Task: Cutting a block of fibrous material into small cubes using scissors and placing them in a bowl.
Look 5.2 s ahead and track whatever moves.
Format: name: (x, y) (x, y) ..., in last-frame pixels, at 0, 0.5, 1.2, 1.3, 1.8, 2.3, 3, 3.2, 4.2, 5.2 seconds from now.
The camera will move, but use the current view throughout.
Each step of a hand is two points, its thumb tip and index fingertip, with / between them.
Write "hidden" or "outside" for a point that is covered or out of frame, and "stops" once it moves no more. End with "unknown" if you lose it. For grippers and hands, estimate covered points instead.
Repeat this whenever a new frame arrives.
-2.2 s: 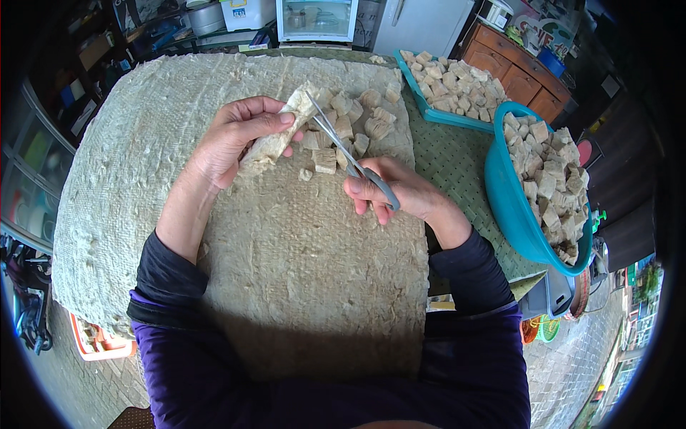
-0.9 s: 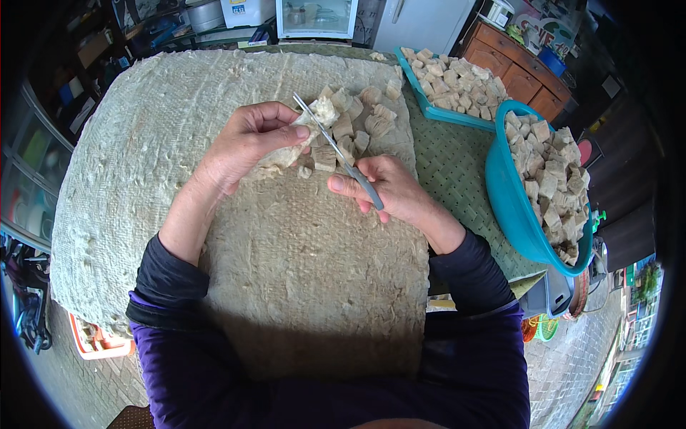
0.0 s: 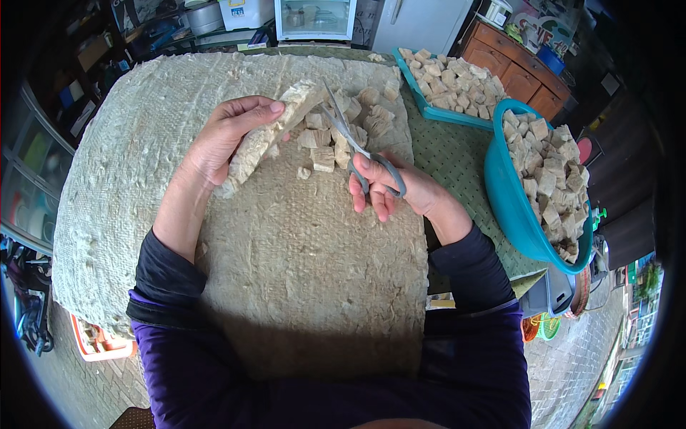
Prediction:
gray-handled scissors: (355, 148) (349, 155) (345, 156) (345, 155) (343, 158) (343, 157) (348, 155) (348, 154) (344, 156) (340, 163)
beige fibrous strip: (264, 136) (274, 142) (277, 147) (279, 147) (275, 148) (278, 151) (273, 152) (270, 146) (269, 147) (274, 157)
left hand: (284, 109)/(287, 115) (293, 115)/(296, 117) (294, 121)/(290, 122) (295, 124)/(293, 125) (293, 122)/(294, 124) (300, 128)/(299, 128) (300, 127)/(297, 130) (294, 119)/(294, 122) (290, 120)/(294, 119) (303, 135)/(301, 135)
right hand: (353, 160)/(364, 198) (344, 178)/(360, 200) (337, 182)/(364, 204) (335, 180)/(361, 203) (328, 185)/(364, 199) (327, 182)/(366, 199) (332, 176)/(361, 194) (336, 177)/(361, 196) (339, 183)/(369, 208) (327, 191)/(367, 205)

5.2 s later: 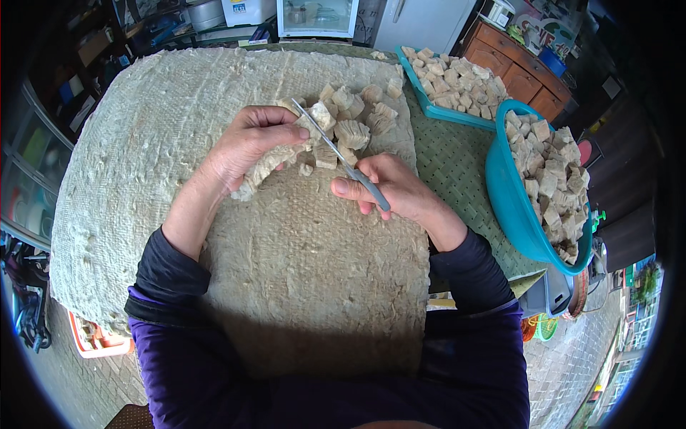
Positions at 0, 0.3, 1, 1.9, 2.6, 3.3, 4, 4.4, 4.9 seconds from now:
beige fibrous strip: (275, 153) (275, 152) (275, 151) (271, 133) (277, 143) (281, 138) stops
left hand: (305, 132)/(304, 131) (306, 129)/(306, 130) (306, 126)/(307, 130) (287, 111)/(292, 108) (301, 122)/(300, 115) (300, 111)/(302, 113) (299, 115)/(301, 114) (298, 114)/(301, 114) (303, 118)/(303, 120)
right hand: (330, 189)/(369, 203) (326, 187)/(361, 200) (328, 181)/(358, 198) (344, 175)/(360, 196) (337, 187)/(366, 201) (333, 179)/(373, 193) stops

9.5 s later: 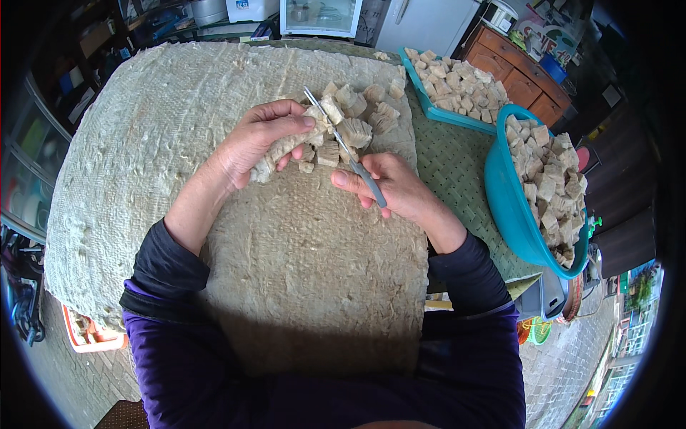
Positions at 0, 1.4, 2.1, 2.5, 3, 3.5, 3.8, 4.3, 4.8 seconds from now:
beige fibrous strip: (287, 142) (287, 142) (287, 146) (285, 143) (287, 141) (287, 141) (284, 129) (284, 116) (285, 130)
left hand: (313, 122)/(310, 124) (312, 123)/(311, 123) (313, 127)/(311, 126) (311, 123)/(310, 123) (313, 121)/(313, 123) (311, 119)/(311, 122) (295, 111)/(305, 107) (287, 95)/(297, 86) (302, 112)/(300, 86)
right hand: (333, 178)/(369, 193) (331, 178)/(366, 194) (332, 182)/(368, 198) (330, 178)/(363, 196) (332, 179)/(364, 196) (336, 177)/(364, 194) (343, 167)/(363, 193) (357, 168)/(364, 195) (339, 182)/(365, 197)

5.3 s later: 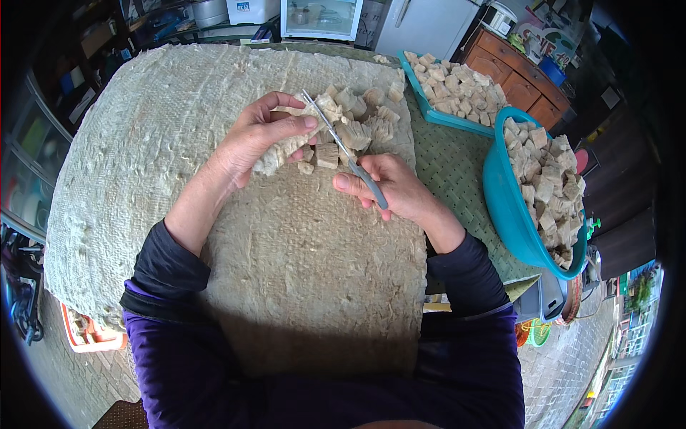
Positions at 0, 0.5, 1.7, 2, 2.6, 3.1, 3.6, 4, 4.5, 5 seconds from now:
left hand: (309, 120)/(304, 100) (313, 123)/(310, 123) (308, 123)/(307, 122) (312, 127)/(310, 130) (313, 127)/(310, 130) (313, 127)/(311, 131) (315, 130)/(313, 134) stops

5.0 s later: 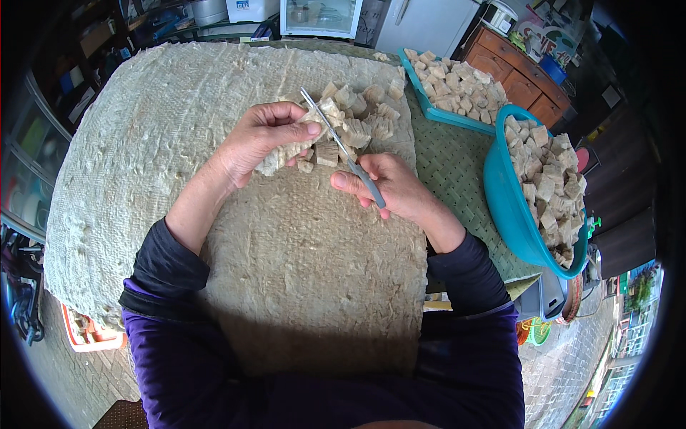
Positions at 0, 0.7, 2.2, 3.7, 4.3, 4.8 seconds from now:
gray-handled scissors: (344, 151) (344, 151) (350, 151) (367, 129) (351, 150) (348, 152)
beige fibrous strip: (292, 143) (292, 143) (293, 140) (278, 112) (288, 102) (303, 116)
right hand: (331, 181)/(371, 193) (331, 181)/(368, 195) (333, 177)/(359, 194) (393, 112)/(356, 172) (343, 170)/(356, 201) (337, 177)/(358, 198)

